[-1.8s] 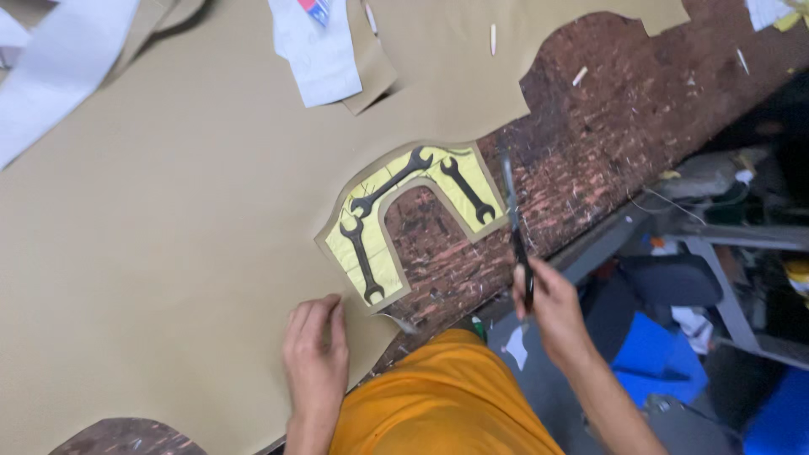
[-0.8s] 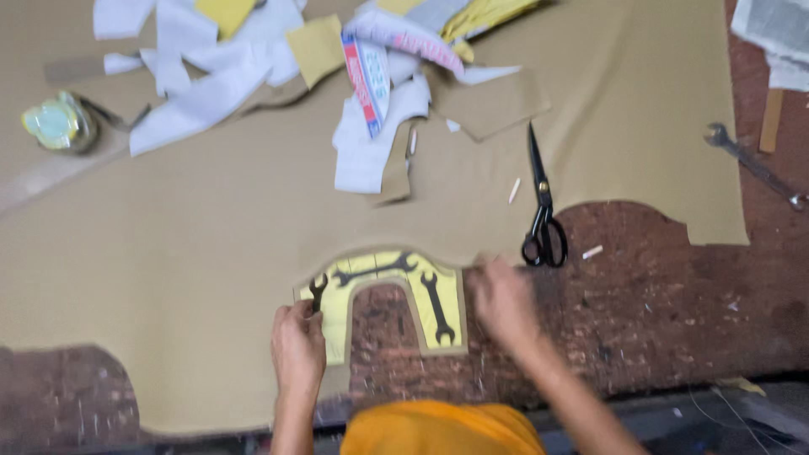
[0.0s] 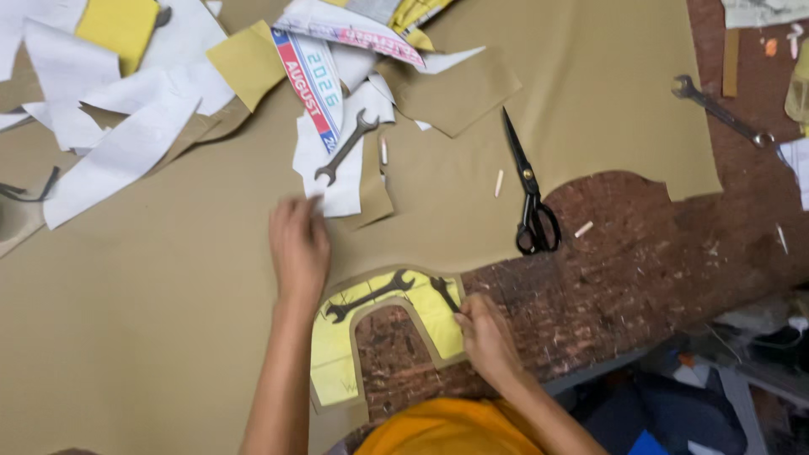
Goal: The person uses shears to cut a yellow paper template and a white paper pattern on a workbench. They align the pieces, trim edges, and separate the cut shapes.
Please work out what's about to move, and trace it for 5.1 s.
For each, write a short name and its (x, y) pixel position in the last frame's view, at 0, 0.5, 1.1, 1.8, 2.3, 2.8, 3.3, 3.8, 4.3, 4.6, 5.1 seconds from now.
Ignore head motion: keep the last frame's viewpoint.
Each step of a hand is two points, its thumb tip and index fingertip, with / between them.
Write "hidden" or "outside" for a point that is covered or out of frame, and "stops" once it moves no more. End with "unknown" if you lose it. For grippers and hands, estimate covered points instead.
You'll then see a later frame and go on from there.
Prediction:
short dark open-ended wrench: (450, 301) (471, 242) (506, 223) stops
long dark open-ended wrench: (369, 297) (398, 302) (256, 286) (264, 243) stops
yellow paper template: (377, 288) (377, 288) (375, 308) (414, 268) (406, 340) (401, 324) (266, 411) (242, 401) stops
tan cut piece with white backing: (379, 302) (379, 302) (378, 324) (431, 299) (416, 359) (416, 359) (448, 332) (431, 340) (488, 396) (475, 335) (479, 334)
left hand: (314, 217)/(317, 198) (384, 315)/(386, 300) (277, 291)/(270, 271) (374, 356)/(364, 343) (434, 391)/(413, 376) (396, 346)/(385, 342) (349, 356)/(313, 360) (472, 409)/(457, 393) (467, 415)/(431, 374) (442, 322)/(419, 301) (454, 315)/(442, 293)
right hand: (459, 318)/(464, 316) (484, 265)/(490, 254) (441, 369)/(461, 338) (532, 313)/(518, 266) (476, 329)/(452, 282) (570, 308)/(563, 286) (546, 318)/(535, 297) (543, 377)/(503, 317) (581, 397)/(551, 383) (542, 345)/(522, 309) (542, 325)/(537, 310)

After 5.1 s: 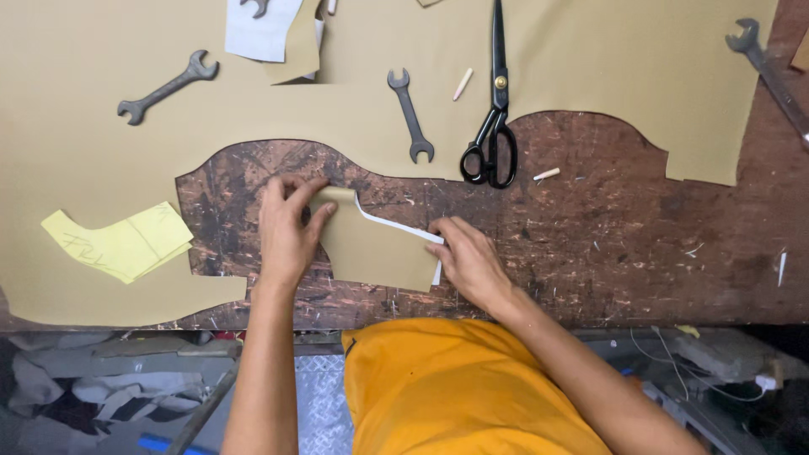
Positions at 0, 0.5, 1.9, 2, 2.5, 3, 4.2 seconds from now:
tan cut piece with white backing: (377, 245) (376, 241) (378, 240) (379, 242) (374, 241) (362, 229) (400, 240)
left hand: (333, 208)/(323, 180) (329, 197)/(319, 184) (348, 263)/(332, 214) (348, 266)/(332, 217) (385, 303)/(369, 241) (385, 293)/(371, 256) (378, 223)/(361, 218)
right hand: (430, 247)/(433, 231) (428, 238)/(432, 225) (441, 225)/(439, 219) (440, 225)/(439, 219) (437, 249)/(434, 212) (414, 269)/(406, 250) (444, 238)/(448, 219)

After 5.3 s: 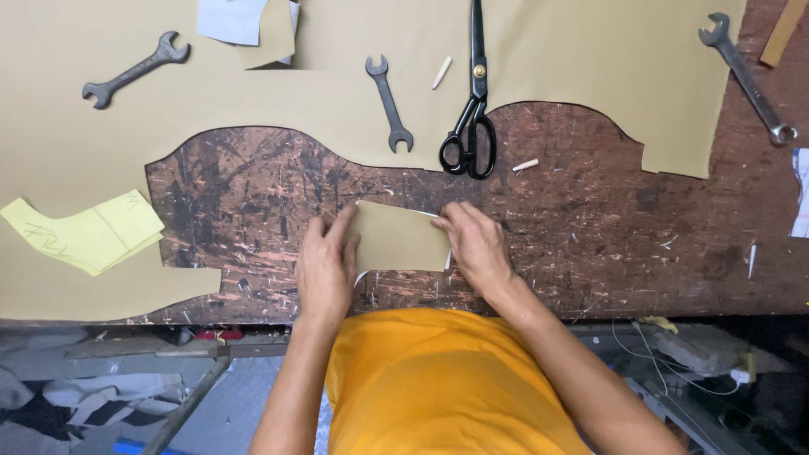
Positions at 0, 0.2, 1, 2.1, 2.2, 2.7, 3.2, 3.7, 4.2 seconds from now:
tan cut piece with white backing: (398, 239) (398, 240) (394, 246) (396, 253) (397, 252) (370, 255) (370, 259) (372, 262) (374, 265)
left hand: (354, 240)/(350, 210) (350, 244)/(347, 217) (342, 266)/(344, 235) (345, 265)/(338, 247) (344, 266)/(337, 249) (336, 287)/(322, 271) (336, 294)/(330, 278) (336, 295)/(336, 269) (346, 302)/(348, 258)
right hand: (438, 221)/(448, 226) (436, 234)/(442, 219) (448, 222)/(447, 212) (445, 228)/(450, 221) (445, 228)/(448, 216) (400, 253)/(392, 219) (400, 259)/(390, 220) (403, 262)/(388, 223) (406, 270)/(381, 230)

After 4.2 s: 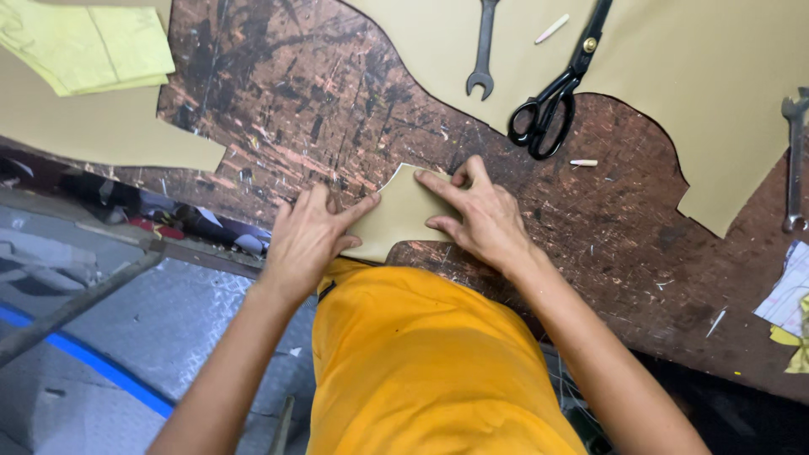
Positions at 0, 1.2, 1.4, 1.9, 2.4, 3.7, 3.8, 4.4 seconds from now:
black tailor's shears: (578, 67) (578, 67) (578, 67) (578, 67) (578, 67) (578, 67) (578, 67) (597, 49)
tan cut piece with white backing: (399, 212) (427, 204) (432, 202) (421, 205) (417, 205) (432, 205) stops
left hand: (355, 242)/(374, 196) (361, 232)/(409, 187) (361, 209)/(405, 179) (484, 239)/(482, 203) (480, 239)/(479, 201) (488, 236)/(473, 177) stops
right hand: (429, 229)/(420, 178) (490, 228)/(469, 188) (490, 225)/(475, 183) (496, 226)/(484, 185) (501, 210)/(497, 189) (504, 209)/(503, 190) (503, 207)/(502, 188) (554, 88)/(610, 43)

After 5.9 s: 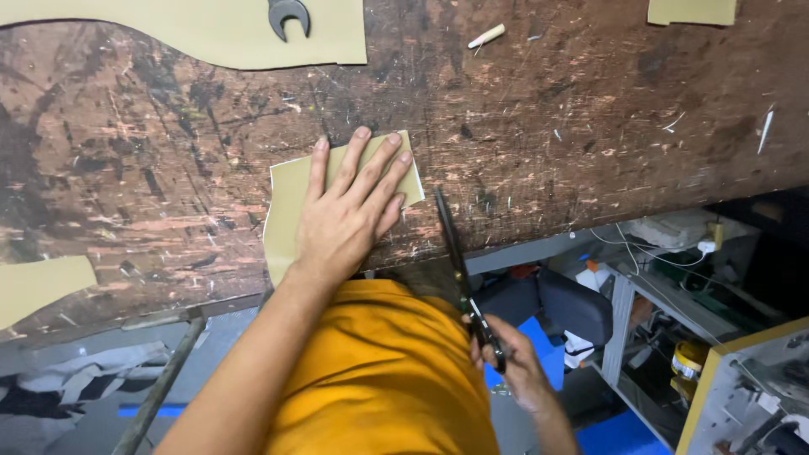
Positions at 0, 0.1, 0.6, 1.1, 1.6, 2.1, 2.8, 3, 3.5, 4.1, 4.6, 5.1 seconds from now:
black tailor's shears: (463, 286) (454, 293) (438, 289) (435, 276) (434, 272) (435, 265) (436, 259) (433, 243) (446, 244) (436, 253) (434, 245) (439, 250)
left hand: (399, 200)/(404, 152) (399, 202)/(402, 155) (399, 205)/(402, 156) (397, 206)/(400, 156) (397, 205)/(400, 155) (399, 205)/(398, 156) (398, 203)/(397, 154) (397, 202)/(396, 153) (396, 203)/(395, 152) stops
right hand: (490, 350)/(467, 323) (484, 353)/(456, 323) (458, 355)/(441, 323) (445, 345)/(436, 310) (441, 341)/(437, 309) (440, 334)/(437, 301) (443, 332)/(435, 299) (441, 320)/(433, 285) (443, 314)/(439, 285) (451, 321)/(453, 284) (450, 320)/(465, 283) (449, 324)/(464, 286)

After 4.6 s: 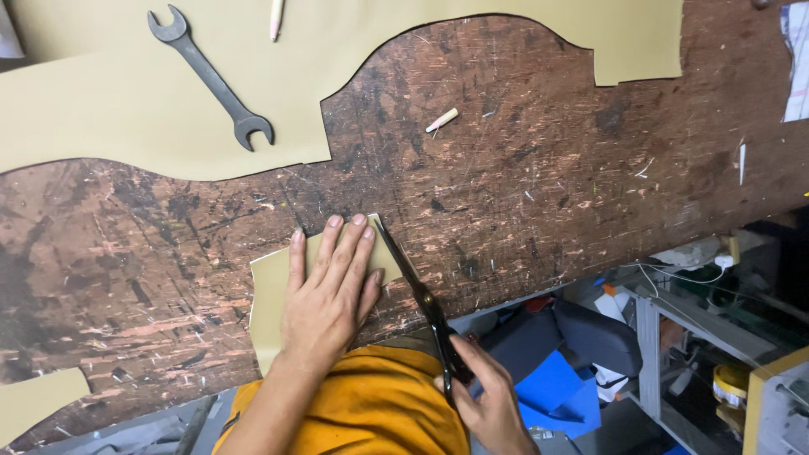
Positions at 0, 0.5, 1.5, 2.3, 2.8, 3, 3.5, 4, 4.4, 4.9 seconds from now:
black tailor's shears: (426, 301) (431, 304) (432, 304) (457, 298) (504, 265) (503, 261) (503, 280) (501, 251) (490, 223) (486, 229)
left hand: (376, 274)/(367, 229) (377, 274)/(370, 229) (382, 276)/(372, 228) (385, 275)/(375, 227) (371, 273)/(380, 226) (322, 283)/(359, 230) (283, 318)/(326, 294) (302, 297)/(349, 271) (308, 289)/(356, 263) (307, 291)/(357, 267)
right hand: (446, 380)/(457, 341) (445, 385)/(457, 344) (448, 379)/(456, 340) (463, 365)/(467, 330) (512, 348)/(501, 316) (525, 342)/(508, 311) (574, 337)/(545, 307) (582, 259)/(552, 242) (574, 225)/(539, 212) (572, 228)/(530, 218)

